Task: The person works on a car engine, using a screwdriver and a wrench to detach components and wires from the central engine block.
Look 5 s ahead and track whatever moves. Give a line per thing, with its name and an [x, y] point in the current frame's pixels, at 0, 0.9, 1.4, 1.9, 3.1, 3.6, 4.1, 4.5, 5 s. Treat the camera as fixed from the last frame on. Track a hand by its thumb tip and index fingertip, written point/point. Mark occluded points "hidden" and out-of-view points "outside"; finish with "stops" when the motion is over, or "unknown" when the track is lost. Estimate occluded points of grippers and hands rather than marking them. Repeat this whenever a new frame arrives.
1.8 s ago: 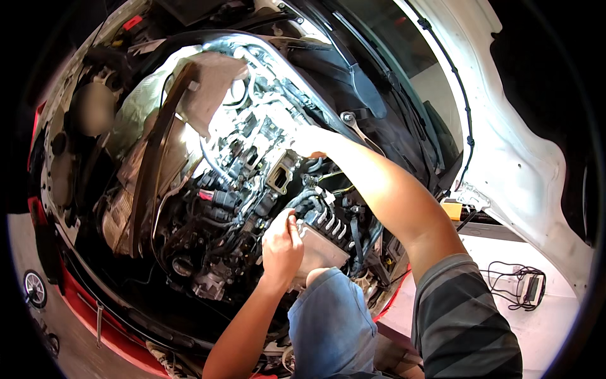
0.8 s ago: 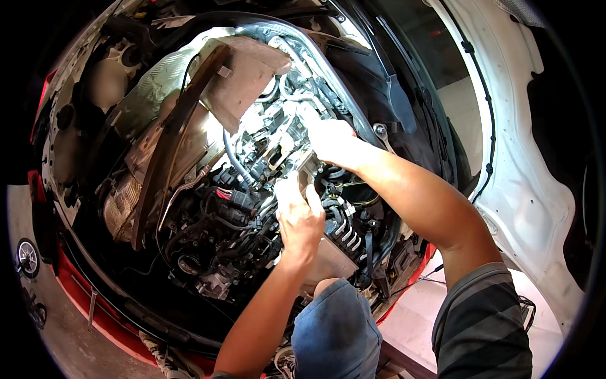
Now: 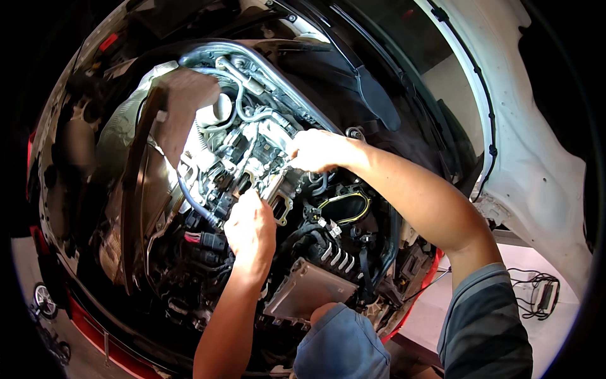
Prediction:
teal-handled screwdriver: hidden hidden hidden hidden hidden [395, 309] [374, 237] [377, 243] [382, 259]
thin metal pick tool: hidden hidden hidden hidden hidden hidden hidden [303, 245] [315, 264]
left hand: [261, 202]/[255, 200] [273, 173]/[262, 172] [266, 162]/[261, 166] [271, 161]/[265, 165] [215, 294]/[222, 287] [104, 343]/[105, 341] [103, 361]/[106, 360] [299, 249]/[304, 236] [310, 256]/[316, 243]
right hand: [300, 165]/[305, 164] [296, 161]/[292, 152] [288, 157]/[283, 141] [297, 166]/[293, 155] [300, 171]/[308, 171] [380, 305]/[375, 311] [376, 236]/[384, 233] [378, 244]/[389, 235] [383, 252]/[396, 242]

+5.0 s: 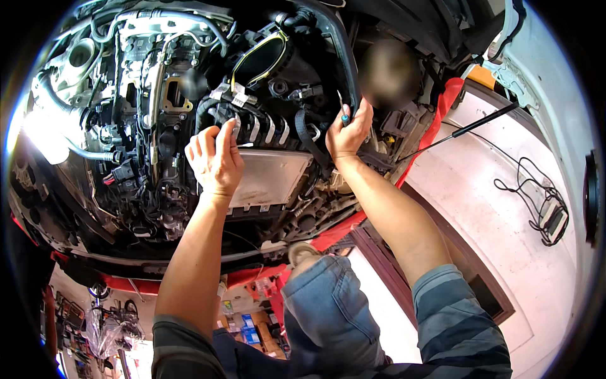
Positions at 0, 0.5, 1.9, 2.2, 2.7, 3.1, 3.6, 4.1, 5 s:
left hand: [229, 134]/[231, 117] [236, 143]/[242, 123] [243, 137]/[235, 126] stops
right hand: [344, 104]/[362, 90] [344, 108]/[365, 92] [183, 42]/[187, 38] [175, 39]/[175, 35] [167, 37]/[168, 33] [173, 36]/[176, 32] [188, 29]/[194, 20] [161, 38]/[163, 32] [177, 35]/[181, 30]

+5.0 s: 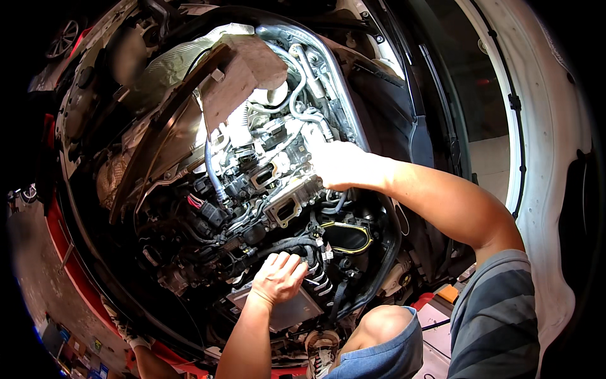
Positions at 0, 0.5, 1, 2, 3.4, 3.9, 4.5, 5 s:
left hand: [302, 272]/[302, 265] [302, 272]/[302, 267] [303, 273]/[303, 267] [304, 268]/[303, 264] [304, 166]/[292, 165] [297, 166]/[289, 169] [305, 166]/[290, 166] [254, 251]/[255, 243]

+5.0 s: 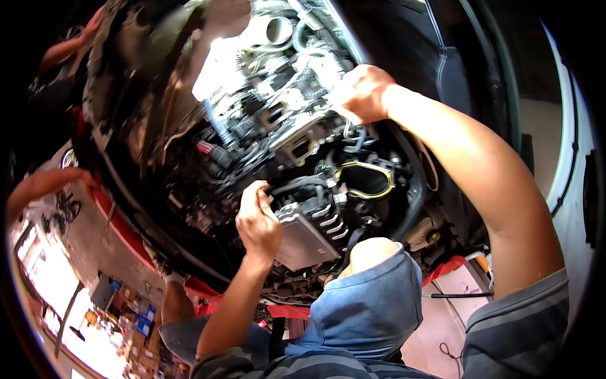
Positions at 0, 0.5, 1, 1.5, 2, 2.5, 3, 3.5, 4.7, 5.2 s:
teal-handled screwdriver: [331, 102] [344, 97] [339, 96] hidden hidden hidden hidden hidden [330, 111] [335, 117]
thin metal pick tool: hidden hidden hidden hidden hidden [158, 102] [258, 129] [303, 145] [317, 133] [320, 133]
left hand: [262, 190]/[264, 183] [270, 200]/[274, 200] [271, 196]/[275, 195] [274, 192]/[276, 191] [206, 115]/[198, 119] [160, 107]/[158, 111] [304, 125]/[305, 104] [288, 154]/[292, 130] [303, 154]/[309, 136] [304, 152]/[311, 131]
right hand: [344, 107]/[349, 103] [341, 100]/[347, 90] [340, 97]/[346, 89] [335, 95]/[340, 89] [341, 99]/[343, 93] [340, 97]/[339, 92] [349, 108]/[351, 102] [346, 109]/[350, 109] [337, 114]/[353, 123] [345, 128]/[348, 130]

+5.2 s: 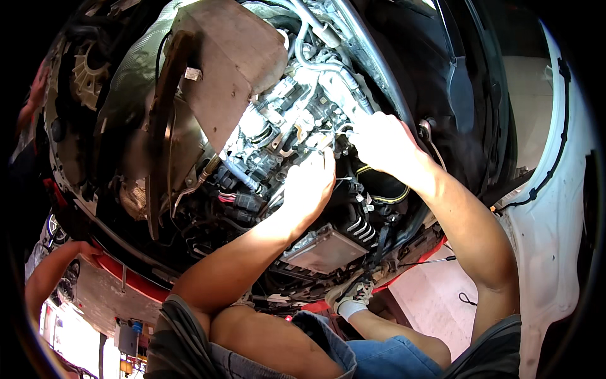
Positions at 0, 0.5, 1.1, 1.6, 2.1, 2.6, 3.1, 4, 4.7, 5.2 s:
black wiring harness: hidden hidden hidden hidden hidden hidden hidden [242, 281] [228, 326] [256, 325]
thin metal pick tool: [333, 150] [330, 149] [331, 146] [330, 147] [331, 144] [314, 109] hidden hidden hidden hidden
left hand: [322, 171]/[325, 150] [318, 170]/[321, 143] [323, 168]/[322, 168] [324, 168]/[322, 163] [319, 164]/[321, 142] [322, 115]/[310, 119] [326, 103]/[321, 107] [162, 232]/[183, 245] [141, 349]/[155, 343] [225, 280]/[181, 294]
right hand: [359, 142]/[361, 143] [351, 137]/[361, 137] [356, 136]/[359, 137] [357, 141]/[360, 138] [352, 137]/[355, 138] [363, 129]/[362, 127] [350, 126]/[349, 124] [394, 158]/[400, 146] [378, 139]/[373, 129] [373, 140]/[374, 130]

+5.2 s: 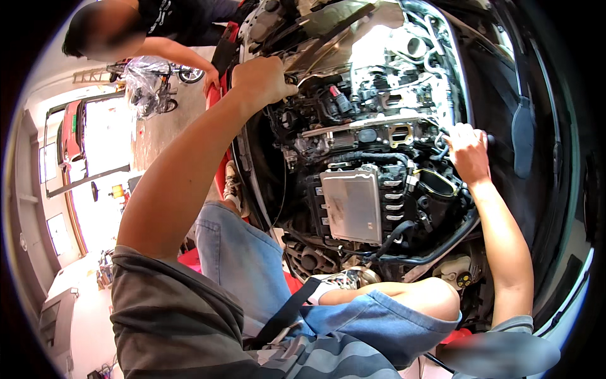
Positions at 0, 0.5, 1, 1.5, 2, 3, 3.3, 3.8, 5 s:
teal-handled screwdriver: hidden [451, 136] [463, 141] [373, 179] [373, 181] [384, 179] [385, 175] [224, 147] hidden
black wiring harness: [282, 118] [242, 159] [249, 137] [243, 134] [249, 146] [262, 115] stops
silver combination wrench: [216, 107] [216, 107] [216, 107] [216, 107] [216, 107] [216, 107] [216, 107] [216, 107] [209, 89]
left hand: [297, 98]/[269, 83] [209, 163]/[202, 157] [216, 125]/[218, 121] [240, 108]/[234, 97] [227, 141]/[238, 126] [245, 102]/[256, 90] [219, 101]/[221, 95] [217, 131]/[221, 133] [200, 98]/[204, 100]
right hand: [447, 140]/[452, 133] [452, 140]/[456, 133] [462, 140]/[467, 133] [374, 181]/[376, 173] [375, 184]/[374, 175] [384, 183]/[384, 172] [390, 171]/[393, 166] [225, 144]/[231, 142] [228, 134]/[242, 123]

